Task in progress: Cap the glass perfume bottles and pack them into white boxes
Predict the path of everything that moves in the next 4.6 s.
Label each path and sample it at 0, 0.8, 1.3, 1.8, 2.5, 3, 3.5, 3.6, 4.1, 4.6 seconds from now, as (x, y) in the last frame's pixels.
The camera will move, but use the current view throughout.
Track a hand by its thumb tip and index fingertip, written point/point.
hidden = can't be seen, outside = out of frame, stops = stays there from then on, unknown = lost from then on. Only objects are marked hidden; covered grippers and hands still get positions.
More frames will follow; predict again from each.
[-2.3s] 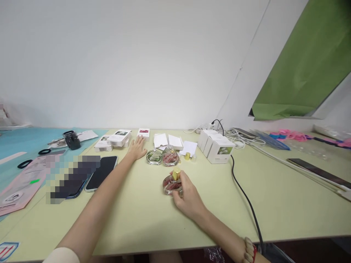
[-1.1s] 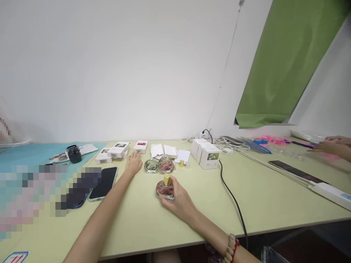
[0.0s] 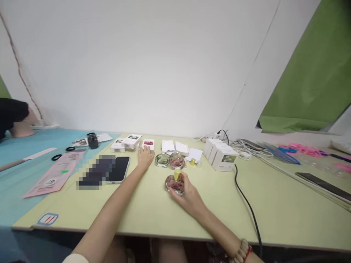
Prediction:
pink glass perfume bottle with gold cap: (175, 183) (176, 179) (176, 178) (190, 177) (204, 178) hidden hidden hidden (206, 177) (206, 177)
white perfume box with pink picture: (148, 145) (135, 172) (152, 189) (136, 179) (146, 195) (139, 193) (138, 200) (140, 203) (132, 221) (132, 221)
white cardboard box insert: (182, 148) (182, 148) (182, 148) (182, 148) (182, 148) (180, 148) (186, 138) (187, 135) (142, 156) (170, 169)
left hand: (153, 153)/(149, 148) (148, 177)/(139, 164) (142, 172)/(144, 171) (136, 171)/(133, 164) (155, 185)/(153, 182) (151, 185)/(151, 187) (151, 185)/(151, 187) (150, 183)/(151, 184) (141, 174)/(136, 165) (159, 189)/(156, 168)
right hand: (173, 189)/(177, 173) (174, 182)/(179, 164) (171, 179)/(178, 162) (185, 177)/(194, 165) (200, 167)/(208, 148) (184, 162)/(183, 162) unknown

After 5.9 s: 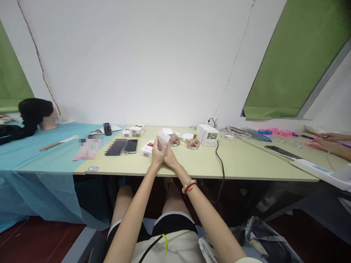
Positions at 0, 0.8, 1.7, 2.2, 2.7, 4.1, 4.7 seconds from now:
white perfume box with pink picture: (148, 149) (148, 149) (148, 149) (148, 149) (154, 146) hidden (157, 150)
white cardboard box insert: (163, 140) (170, 139) (167, 141) (167, 142) (174, 141) (176, 136) (154, 127)
left hand: (166, 143)/(159, 136) (172, 148)/(163, 138) (161, 142)/(166, 142) (161, 142)/(165, 145) (158, 146)/(147, 139) unknown
right hand: (158, 152)/(161, 141) (170, 144)/(166, 147) (165, 145)/(172, 137) (169, 143)/(170, 140) (173, 143)/(179, 143) (179, 141)/(186, 140) (158, 129)/(164, 119)

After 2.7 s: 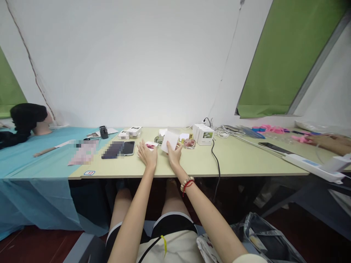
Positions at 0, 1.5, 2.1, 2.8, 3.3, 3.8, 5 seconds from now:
white perfume box with pink picture: (150, 147) hidden (154, 150) (158, 150) stops
white cardboard box insert: (170, 141) (172, 136) (149, 128) (162, 134) (160, 132) (158, 137) hidden
right hand: (169, 143)/(175, 143) (175, 141)/(182, 140) (154, 130)/(159, 120) (168, 138)/(168, 130) (166, 135)/(166, 128) (161, 143)/(162, 137) (163, 131)/(164, 133)

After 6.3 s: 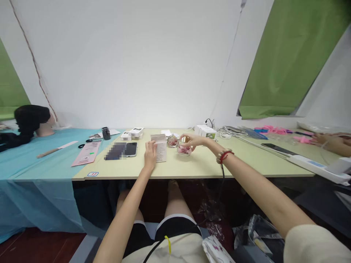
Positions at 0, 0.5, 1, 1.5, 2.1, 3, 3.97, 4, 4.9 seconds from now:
pink glass perfume bottle with gold cap: (184, 149) (162, 137) hidden hidden hidden hidden hidden hidden hidden
left hand: (155, 146)/(155, 143) (158, 147)/(157, 144) (160, 148)/(159, 141) (160, 147)/(161, 143) (167, 153)/(166, 146) (161, 150)/(161, 146) (161, 149)/(158, 143) (160, 149)/(157, 143) (163, 150)/(161, 146)
right hand: (182, 147)/(180, 141) (162, 137)/(159, 129) (159, 144)/(158, 142) (166, 140)/(162, 138) (169, 143)/(167, 143) (171, 146)/(168, 142) (169, 148)/(166, 143) (169, 148)/(166, 143) (165, 150)/(165, 146)

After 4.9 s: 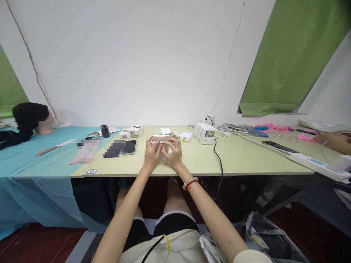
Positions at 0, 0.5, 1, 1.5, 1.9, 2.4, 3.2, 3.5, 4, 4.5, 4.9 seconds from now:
right hand: (164, 147)/(163, 144) (166, 146)/(171, 141) (165, 147)/(167, 142) (164, 147)/(167, 136) (166, 144)/(167, 134) (162, 140)/(159, 139) stops

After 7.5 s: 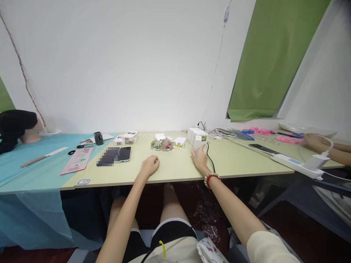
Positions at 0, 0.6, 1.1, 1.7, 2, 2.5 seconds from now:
right hand: (194, 151)/(206, 145) (196, 151)/(200, 152) (193, 153)/(194, 152) (193, 154)/(198, 153) (193, 154)/(198, 153) (195, 153)/(205, 149)

